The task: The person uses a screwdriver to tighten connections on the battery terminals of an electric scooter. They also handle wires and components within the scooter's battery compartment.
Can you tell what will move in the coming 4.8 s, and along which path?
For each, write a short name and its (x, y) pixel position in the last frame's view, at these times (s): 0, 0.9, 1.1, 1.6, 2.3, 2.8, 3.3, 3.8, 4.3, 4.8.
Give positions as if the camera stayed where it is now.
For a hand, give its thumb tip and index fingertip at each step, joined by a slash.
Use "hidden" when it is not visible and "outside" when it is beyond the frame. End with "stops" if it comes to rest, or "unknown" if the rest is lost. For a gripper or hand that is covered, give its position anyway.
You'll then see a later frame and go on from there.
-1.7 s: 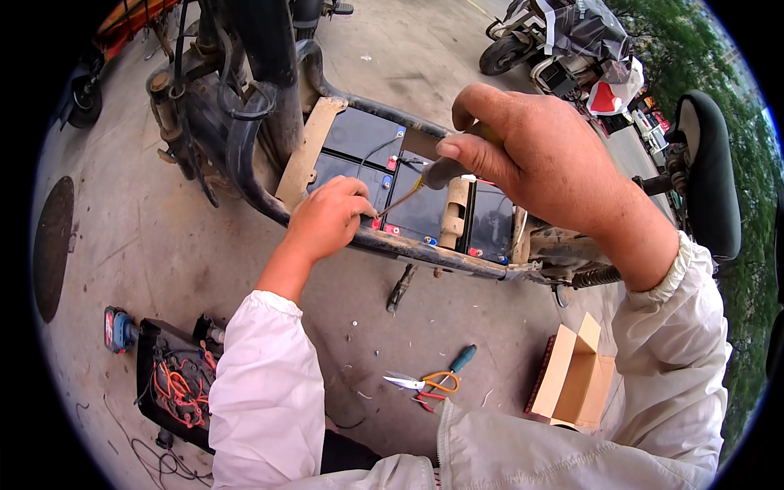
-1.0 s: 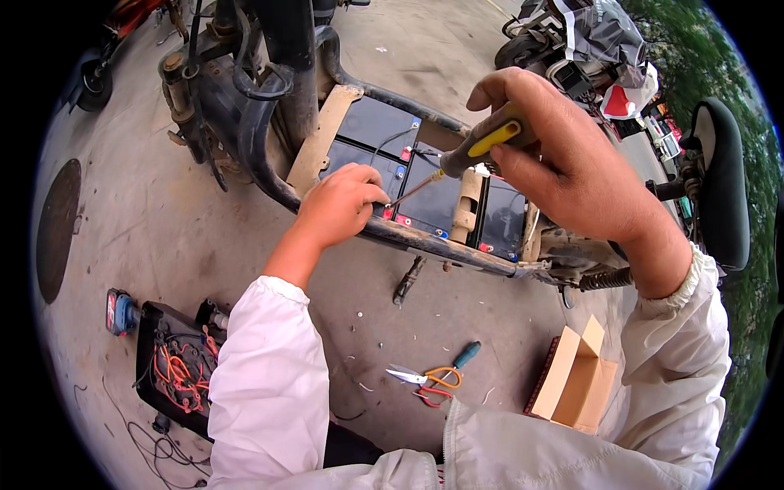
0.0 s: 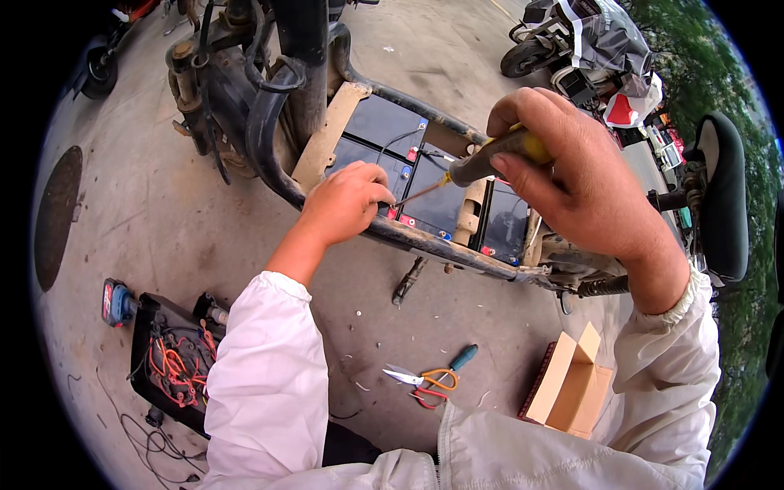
yellow and black screwdriver: (470, 169) (506, 150) (514, 144) (508, 150) (515, 145) (522, 145) (452, 167) (468, 155) (456, 156) (455, 156)
left hand: (370, 201)/(388, 201) (391, 199)/(398, 193) (395, 201)/(402, 196) (395, 199)/(399, 193) (397, 200)/(400, 189) (400, 202)/(402, 192) (377, 201)/(390, 202) (369, 195)/(390, 187) (370, 200)/(382, 200) (367, 199)/(382, 199)
right hand: (493, 157)/(506, 121) (558, 130)/(548, 84) (553, 122)/(546, 87) (558, 130)/(544, 87) (562, 133)/(548, 90) (567, 122)/(559, 94) (481, 155)/(506, 125) (488, 127)/(519, 110) (484, 133)/(496, 105) (458, 97)/(476, 114)

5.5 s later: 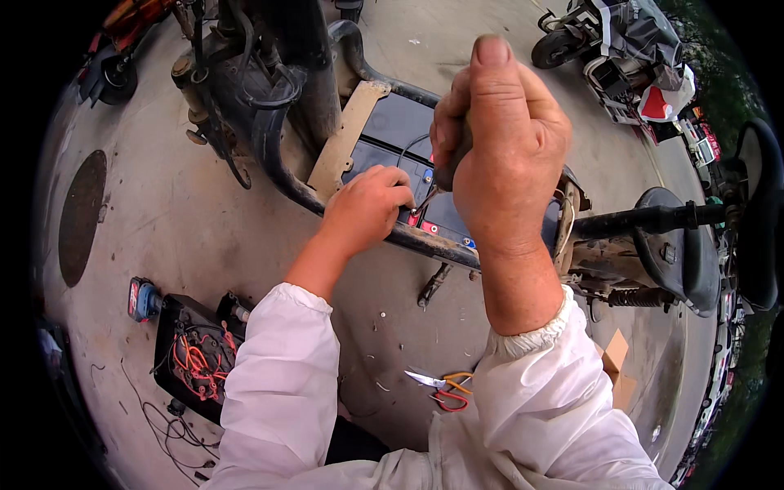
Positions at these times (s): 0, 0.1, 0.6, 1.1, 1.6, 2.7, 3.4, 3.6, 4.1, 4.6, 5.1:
yellow and black screwdriver: (446, 171) (445, 177) (571, 347) (587, 345) (572, 348) (560, 347) (554, 346) (551, 348) (546, 347) (552, 352) (547, 355)
short red wire with red terminal caps: hidden hidden hidden hidden hidden hidden hidden hidden (167, 394) (197, 376) (219, 381)
wire harness with red block and white sleeve: (241, 381) (241, 381) (241, 381) (241, 381) (241, 381) (185, 374) (247, 351) stops
left hand: (394, 206)/(407, 209) (392, 204)/(408, 203) (221, 358)/(226, 346) (251, 416)/(242, 403) (206, 392)/(207, 383) (181, 375)/(184, 374) (230, 378)/(226, 374) (231, 373)/(229, 369) (147, 394)/(148, 386) (170, 380)/(172, 374) (201, 380)/(205, 373)
right hand: (467, 60)/(443, 123) (470, 55)/(450, 119) (640, 309)/(626, 326) (641, 304)/(635, 324) (626, 305)/(619, 323) (613, 298)/(605, 319) (606, 290)/(597, 313) (603, 295)/(596, 317) (597, 297)/(590, 318) (602, 303)/(595, 323) (610, 305)/(594, 326)

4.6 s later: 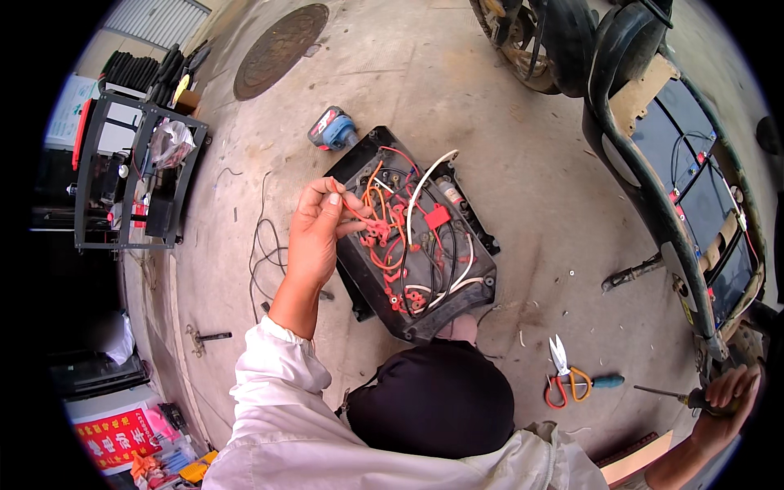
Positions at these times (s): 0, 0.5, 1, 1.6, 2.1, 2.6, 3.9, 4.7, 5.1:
short red wire with red terminal caps: (354, 212) (381, 229) (524, 309) stops
short black jumper wire: hidden hidden hidden hidden hidden hidden (396, 234) (379, 236) (368, 245)
left hand: (335, 192)/(342, 188) (381, 208)/(390, 205) (392, 194)/(399, 189) (384, 285)/(386, 266) (374, 255)/(376, 241) (386, 240)/(384, 228) (397, 237)/(398, 220) (374, 217)/(383, 215) (359, 225)/(367, 226)

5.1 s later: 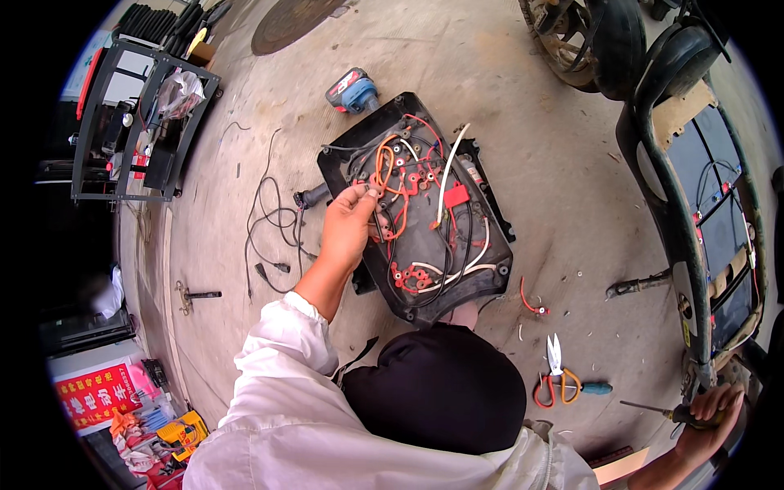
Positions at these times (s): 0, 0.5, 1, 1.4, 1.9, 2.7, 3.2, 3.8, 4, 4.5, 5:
white-sleeved cable: (459, 276) (459, 276) (459, 276) (459, 276) (435, 265) (439, 230) (438, 249) (449, 262) (449, 268) (459, 268) (450, 275)
left hand: (371, 193)/(378, 195) (327, 229)/(333, 227) (383, 260)/(400, 249) (387, 254)/(393, 240) (395, 215)/(397, 197) (398, 236)/(408, 219) (398, 257)/(407, 247) (410, 277)/(406, 274) (413, 280)/(416, 271) (428, 270)/(415, 266) (453, 248)/(454, 235)

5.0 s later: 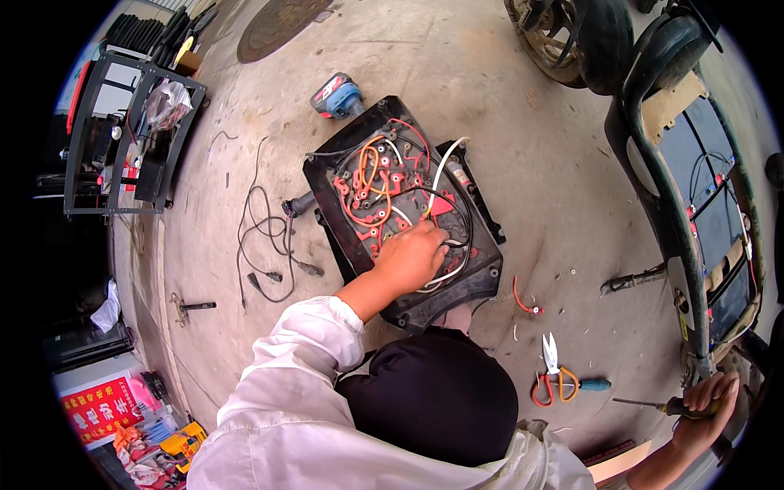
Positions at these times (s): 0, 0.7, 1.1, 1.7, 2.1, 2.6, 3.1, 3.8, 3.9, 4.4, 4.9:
yellow and black screwdriver: (676, 407) (675, 403) (673, 401) (675, 404) (672, 412) (701, 422) (698, 456) (694, 405) (686, 377) (659, 354) hidden
short red wire with gray terminal caps: hidden hidden hidden hidden hidden (465, 122) (691, 207) (700, 240) (694, 293) (687, 301) (680, 256)
wire harness with red block and white sleeve: (440, 206) (448, 228) (448, 228) (448, 228) (448, 228) (448, 228) hidden hidden hidden hidden hidden
left hand: (444, 251)/(444, 238) (392, 207)/(387, 176) (407, 256)/(414, 225) (395, 211)/(399, 201) (411, 151)/(396, 146) (464, 116)/(457, 88) (698, 202)/(696, 185) (705, 232)/(702, 217) (707, 278)/(704, 267) (710, 272)/(702, 281) (697, 229)/(689, 237)
right hand: (737, 382)/(719, 396) (735, 376)/(717, 390) (735, 375)/(717, 389) (736, 377)/(718, 391) (736, 389)/(714, 403) (726, 388)/(706, 407) (720, 432)/(702, 444) (703, 383)/(692, 376) (696, 355)/(685, 343) (676, 313)/(649, 326) (676, 280)/(660, 273)

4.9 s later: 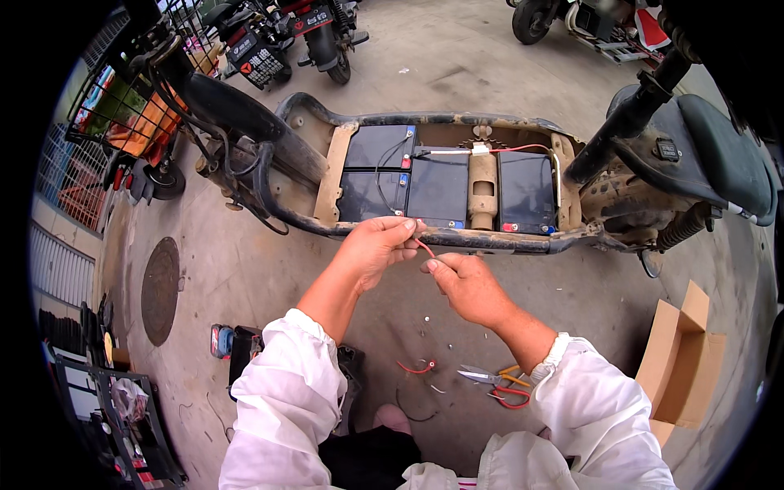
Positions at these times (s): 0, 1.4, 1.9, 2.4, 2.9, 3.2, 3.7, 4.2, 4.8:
yellow and black screwdriver: hidden hidden hidden hidden hidden (500, 171) (464, 136) (393, 125) (398, 127)
short red wire with gray terminal caps: (424, 246) (419, 201) (418, 201) (421, 203) (421, 200) (424, 201) (386, 176) hidden hidden
left hand: (410, 220)/(422, 226) (409, 179)/(404, 184) (410, 180)/(406, 183) (412, 183)/(406, 182) (413, 180)/(408, 181) (412, 181)/(407, 182) (366, 165)/(368, 167) (371, 173)/(378, 171) (375, 172)/(383, 171)
right hand: (432, 264)/(429, 270) (430, 221)/(447, 225) (429, 219)/(443, 227) (424, 224)/(445, 225) (424, 213)/(447, 210) (443, 87)/(461, 113) (480, 21)/(479, 43) (387, 39)/(395, 58) (393, 40)/(402, 60)

